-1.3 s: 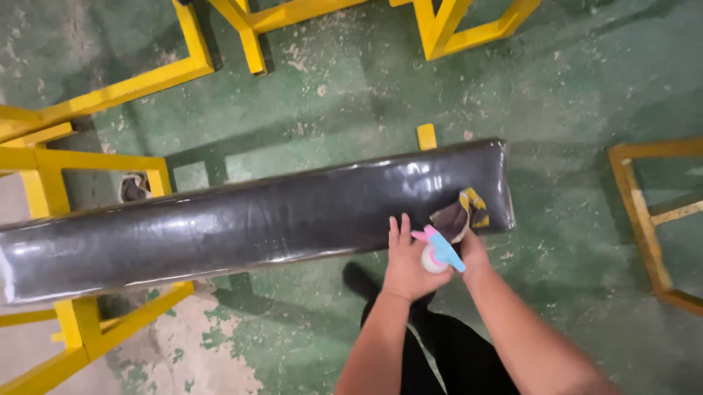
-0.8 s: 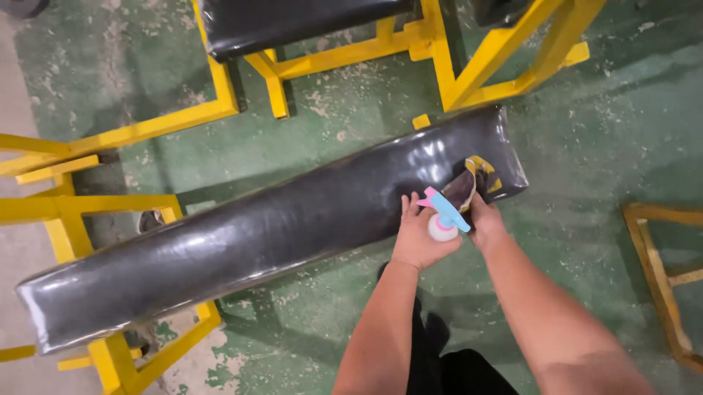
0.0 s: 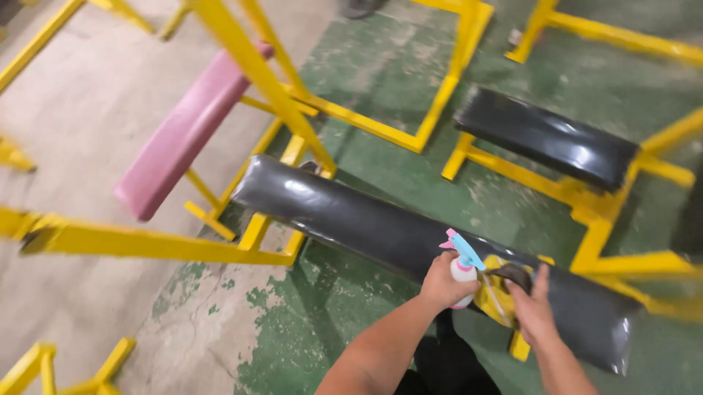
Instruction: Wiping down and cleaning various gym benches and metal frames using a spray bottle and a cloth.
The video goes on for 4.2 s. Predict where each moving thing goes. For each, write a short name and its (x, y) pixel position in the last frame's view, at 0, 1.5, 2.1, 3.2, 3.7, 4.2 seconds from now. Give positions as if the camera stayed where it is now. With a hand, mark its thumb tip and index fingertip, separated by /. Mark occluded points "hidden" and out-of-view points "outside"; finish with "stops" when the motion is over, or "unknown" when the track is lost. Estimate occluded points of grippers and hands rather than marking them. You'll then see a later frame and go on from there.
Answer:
white spray bottle with blue and pink trigger: (462, 272) (309, 198) (320, 185) (280, 211) (230, 229) (180, 281)
yellow and dark gray cloth: (502, 287) (308, 184) (322, 173) (322, 179) (291, 221) (230, 238)
long black padded bench with yellow rack: (423, 252) (374, 230) (391, 216) (346, 184) stops
left hand: (478, 284)/(461, 257) (307, 186)/(298, 191) (314, 172)/(306, 180) (281, 192)/(272, 201) (226, 201)/(200, 222) (171, 269)/(116, 292)
right hand: (511, 280)/(538, 265) (310, 188)/(314, 164) (315, 175)/(325, 159) (328, 170)/(329, 164) (265, 202)/(253, 216) (240, 243)/(231, 252)

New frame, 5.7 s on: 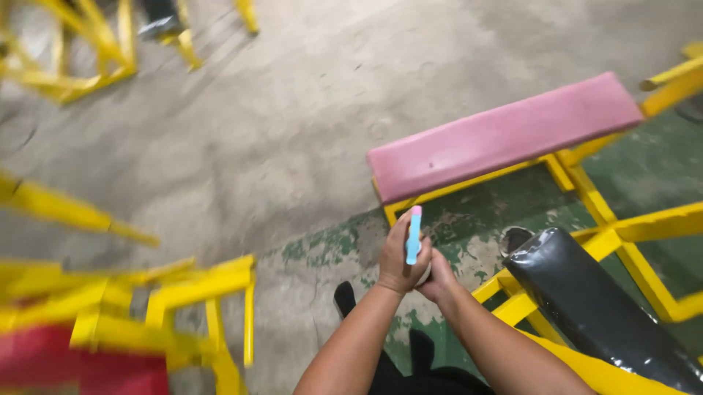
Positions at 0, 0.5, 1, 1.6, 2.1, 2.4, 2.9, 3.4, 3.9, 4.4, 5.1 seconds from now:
white spray bottle with blue and pink trigger: (416, 250) (364, 185) (382, 181) (372, 180) (360, 182) (359, 185) (360, 186) (370, 162) (373, 138) (373, 119) (355, 151)
yellow and dark gray cloth: hidden (414, 212) (436, 144) (387, 172) (373, 172) (379, 145) (428, 153) (413, 143) (395, 145) (399, 140) (401, 168)
left hand: (428, 240)/(413, 206) (367, 190)/(372, 167) (387, 182)/(388, 173) (376, 182)/(378, 172) (362, 184)/(364, 171) (363, 187)/(364, 172) (362, 187)/(365, 175) (372, 163)/(377, 153) (375, 141)/(384, 132) (372, 121)/(384, 119) (357, 156)/(372, 154)
right hand: (423, 242)/(406, 242) (423, 208)/(417, 207) (427, 157)/(437, 145) (385, 188)/(383, 176) (369, 182)/(364, 174) (375, 158)/(371, 145) (417, 163)/(414, 164) (409, 153)/(407, 147) (380, 153)/(389, 142) (377, 144)/(390, 134) (382, 175)/(398, 163)

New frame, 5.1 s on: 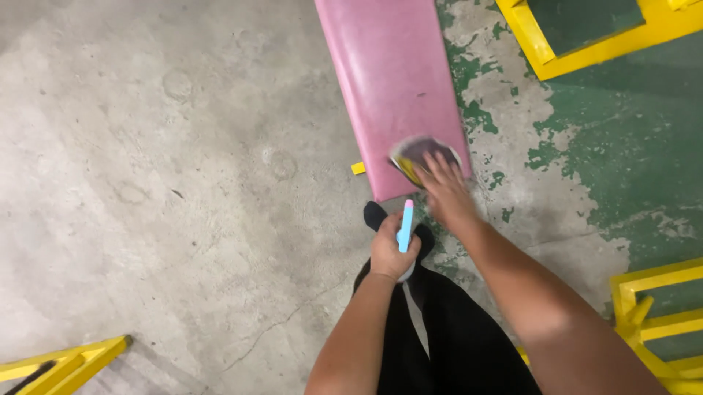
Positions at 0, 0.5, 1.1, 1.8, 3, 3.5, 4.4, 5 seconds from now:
white spray bottle with blue and pink trigger: (405, 241) (375, 199) (307, 138) (325, 119) (336, 24) (343, 43) outside outside
yellow and dark gray cloth: (423, 160) (422, 157) (396, 89) (402, 69) (465, 149) (428, 107) (426, 138) outside
left hand: (417, 239)/(407, 212) (384, 204)/(377, 175) (309, 142)/(318, 117) (328, 124)/(339, 103) (349, 34)/(376, 20) (364, 52)/(377, 44) (356, 3)/outside outside
right hand: (434, 193)/(416, 165) (417, 191)/(411, 161) (375, 119)/(381, 83) (383, 95)/(387, 58) (447, 134)/(465, 134) (400, 108)/(424, 93) (393, 140)/(419, 120) outside

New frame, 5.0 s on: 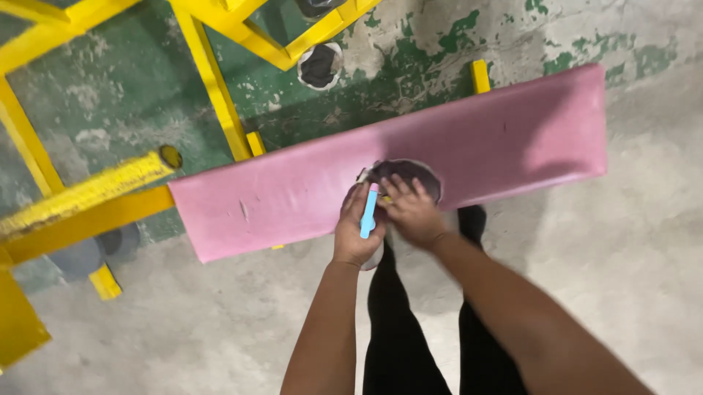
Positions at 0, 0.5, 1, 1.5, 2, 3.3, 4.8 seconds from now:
white spray bottle with blue and pink trigger: (369, 230) (359, 235) (361, 234) (384, 216) (382, 219) (275, 269) (420, 224)
yellow and dark gray cloth: (402, 183) (444, 144) (536, 101) (431, 96) (546, 86) (323, 213) (556, 147)
left hand: (381, 219)/(369, 182) (373, 224)/(373, 189) (369, 228)/(374, 200) (391, 212)/(390, 180) (390, 214)/(390, 181) (285, 266)/(281, 246) (428, 226)/(426, 204)
right hand: (393, 218)/(378, 196) (415, 151)/(431, 118) (508, 101)/(494, 95) (410, 109)/(409, 100) (506, 89)/(518, 72) (307, 241)/(308, 214) (526, 159)/(563, 138)

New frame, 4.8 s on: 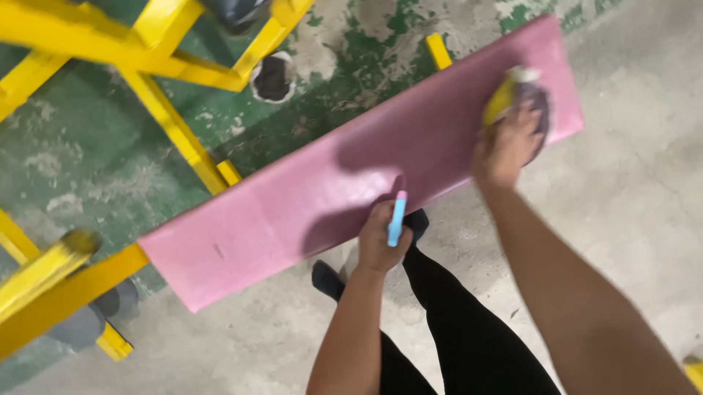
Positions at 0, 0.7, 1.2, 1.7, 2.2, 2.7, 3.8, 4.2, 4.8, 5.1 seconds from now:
white spray bottle with blue and pink trigger: (395, 227) (234, 351) (235, 354) (212, 349) (217, 336) (211, 342) (213, 322) (222, 319) (241, 337) (271, 325)
yellow and dark gray cloth: (517, 113) (233, 257) (289, 241) (199, 265) (173, 237) (175, 246) (172, 240) (365, 152) (298, 233) (412, 189)
left hand: (404, 226)/(397, 204) (231, 336)/(218, 323) (233, 339)/(224, 323) (210, 332)/(199, 317) (212, 316)/(205, 315) (204, 327)/(199, 326) (213, 306)/(183, 287) (212, 303)/(187, 283) (248, 327)/(233, 315) (275, 317)/(265, 307)
right hand: (491, 132)/(523, 101) (227, 286)/(217, 263) (300, 263)/(279, 262) (213, 294)/(189, 281) (177, 255)/(160, 241) (188, 275)/(185, 269) (178, 262)/(158, 253) (341, 168)/(353, 150) (303, 258)/(285, 245) (411, 211)/(403, 198)

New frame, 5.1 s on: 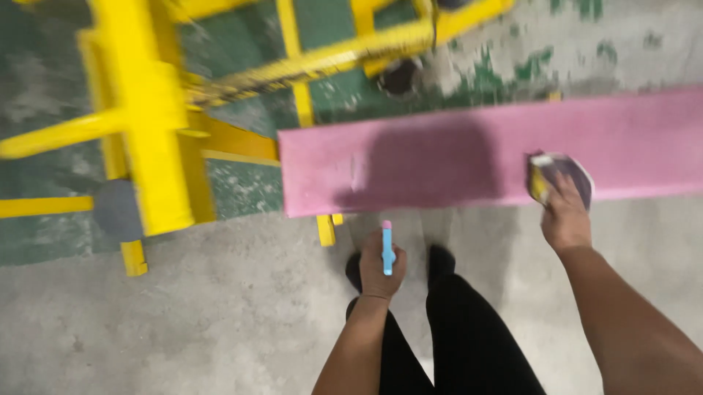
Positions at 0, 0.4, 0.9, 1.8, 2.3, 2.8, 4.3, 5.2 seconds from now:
white spray bottle with blue and pink trigger: (388, 255) (352, 300) (239, 312) (215, 252) (246, 239) (286, 218) (145, 302) (105, 290)
yellow and dark gray cloth: (559, 181) (514, 171) (197, 92) (322, 82) (382, 60) (424, 58) (120, 132) (126, 160)
left hand: (395, 248)/(389, 235) (353, 276)/(329, 248) (234, 277)/(196, 240) (225, 221)/(212, 178) (257, 200)/(237, 164) (290, 182)/(271, 150) (155, 280)/(152, 243) (116, 270)/(114, 237)
right hand: (548, 203)/(545, 189) (507, 180)/(504, 168) (226, 133)/(210, 106) (322, 99)/(312, 74) (395, 78)/(375, 66) (426, 24)/(403, 18) (150, 165)/(100, 118) (146, 209)/(117, 147)

